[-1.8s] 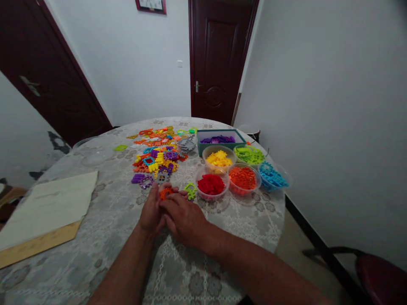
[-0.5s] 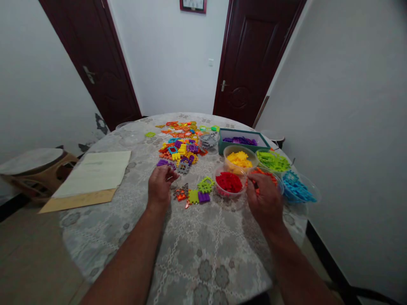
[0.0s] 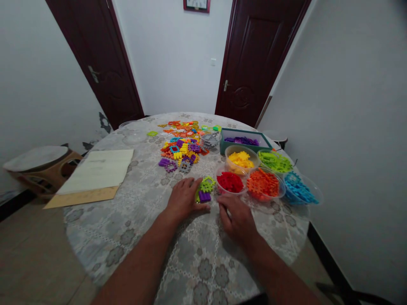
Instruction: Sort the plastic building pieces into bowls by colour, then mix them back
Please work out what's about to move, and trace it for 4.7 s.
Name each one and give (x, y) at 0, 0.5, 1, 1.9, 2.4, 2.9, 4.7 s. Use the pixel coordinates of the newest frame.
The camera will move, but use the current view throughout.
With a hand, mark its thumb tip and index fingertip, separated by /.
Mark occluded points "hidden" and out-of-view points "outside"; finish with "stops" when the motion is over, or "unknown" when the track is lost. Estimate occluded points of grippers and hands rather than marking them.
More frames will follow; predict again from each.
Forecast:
orange triangular piece: (188, 199) (188, 199) (188, 199) (190, 192) (191, 189) (189, 181) (189, 173)
solid green square piece: (198, 198) (185, 188) (172, 177) (169, 174) (173, 178) (179, 188) (182, 188)
green round gear piece: (207, 185) (208, 184) (200, 187) (193, 181) (199, 178) (202, 171) (236, 154)
green perforated piece: hidden hidden (170, 167) (168, 163) (172, 171) (183, 182) (185, 184)
orange ribbed piece: (179, 194) (175, 193) (170, 191) (170, 188) (172, 191) (172, 197) (176, 196)
left hand: (208, 207)/(203, 180) (200, 193)/(203, 187) (175, 169)/(173, 167) (165, 167)/(171, 164) (167, 164)/(174, 167) (187, 175)/(187, 172) (189, 177)/(186, 173)
right hand: (223, 205)/(216, 199) (211, 208)/(205, 192) (205, 198)/(199, 190) (190, 195)/(187, 188) (197, 190)/(192, 183) (200, 182)/(196, 170) (244, 162)/(237, 156)

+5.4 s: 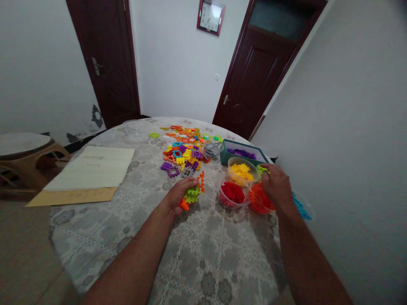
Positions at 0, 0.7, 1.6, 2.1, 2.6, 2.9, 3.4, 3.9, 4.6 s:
orange triangular piece: (200, 182) (236, 161) (239, 171) (238, 168) (254, 167) (266, 166) (291, 191) (289, 194) hidden
left hand: (199, 183)/(196, 182) (195, 177)/(199, 181) (192, 173)/(199, 180) (193, 175)/(199, 181) (194, 175)/(199, 181) (195, 176)/(200, 181) (196, 179)/(201, 181) stops
right hand: (264, 173)/(258, 167) (237, 172)/(231, 167) (236, 173)/(231, 167) (239, 174)/(239, 171) unknown

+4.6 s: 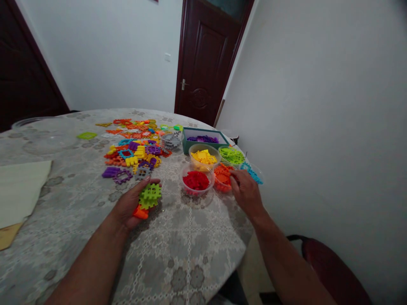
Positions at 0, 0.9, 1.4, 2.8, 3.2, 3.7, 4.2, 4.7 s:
solid green square piece: (149, 199) (150, 200) (152, 201) (153, 201) (151, 202) (189, 173) (229, 149) hidden
right hand: (232, 177)/(227, 174) (239, 185)/(233, 181) (184, 202)/(177, 193) (215, 167)/(210, 163) (160, 211)/(151, 203) (199, 172)/(195, 173) (237, 149)/(235, 151) (176, 188)/(170, 182)

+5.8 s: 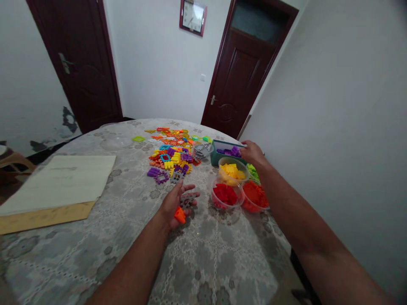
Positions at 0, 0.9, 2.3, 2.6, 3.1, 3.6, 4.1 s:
orange ribbed piece: (180, 216) (185, 208) (257, 183) (251, 183) hidden hidden hidden
grey perforated square piece: (188, 203) (184, 195) (186, 199) (186, 200) (188, 199) (191, 204) hidden
left hand: (184, 180)/(194, 187) (178, 181)/(188, 185) (186, 187)/(191, 186) (187, 186)/(192, 186) (182, 185)/(191, 185) (182, 185)/(188, 192) (178, 182)/(183, 189)
right hand: (239, 150)/(237, 146) (189, 211)/(184, 207) (256, 188)/(260, 182) (252, 187)/(253, 183) (221, 201)/(217, 195) (198, 215)/(192, 210) (232, 156)/(230, 153)

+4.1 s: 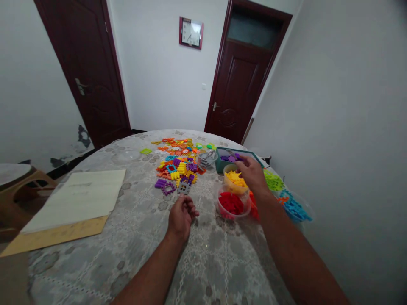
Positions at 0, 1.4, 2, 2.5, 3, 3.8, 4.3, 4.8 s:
heap of mixed-colour pieces: (178, 172) (178, 172) (178, 172) (178, 172) (178, 172) (179, 174) (181, 182) (184, 190)
left hand: (185, 194)/(189, 200) (203, 202)/(201, 211) (205, 207)/(203, 215) (204, 205)/(203, 215) (201, 205)/(202, 212) (175, 160)/(170, 155) unknown
right hand: (236, 164)/(234, 161) (236, 154)/(233, 152) (228, 156)/(231, 158) (221, 144)/(222, 146) (203, 161)/(201, 164) (152, 277)/(163, 269) unknown

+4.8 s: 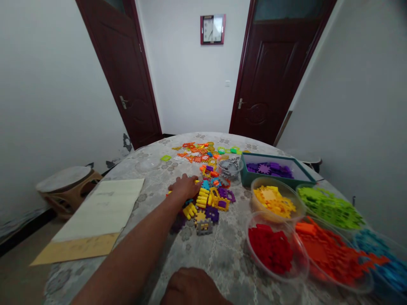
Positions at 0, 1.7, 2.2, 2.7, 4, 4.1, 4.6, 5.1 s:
heap of mixed-colour pieces: (202, 203) (204, 222) (202, 222) (201, 223) (201, 225) (201, 225) (201, 225) (198, 233)
left hand: (200, 182)/(197, 179) (214, 174)/(210, 171) (213, 184)/(207, 180) (209, 184)/(207, 181) (217, 174)/(216, 172) (223, 181)/(221, 176) (230, 205)/(229, 195) (217, 219)/(220, 208)

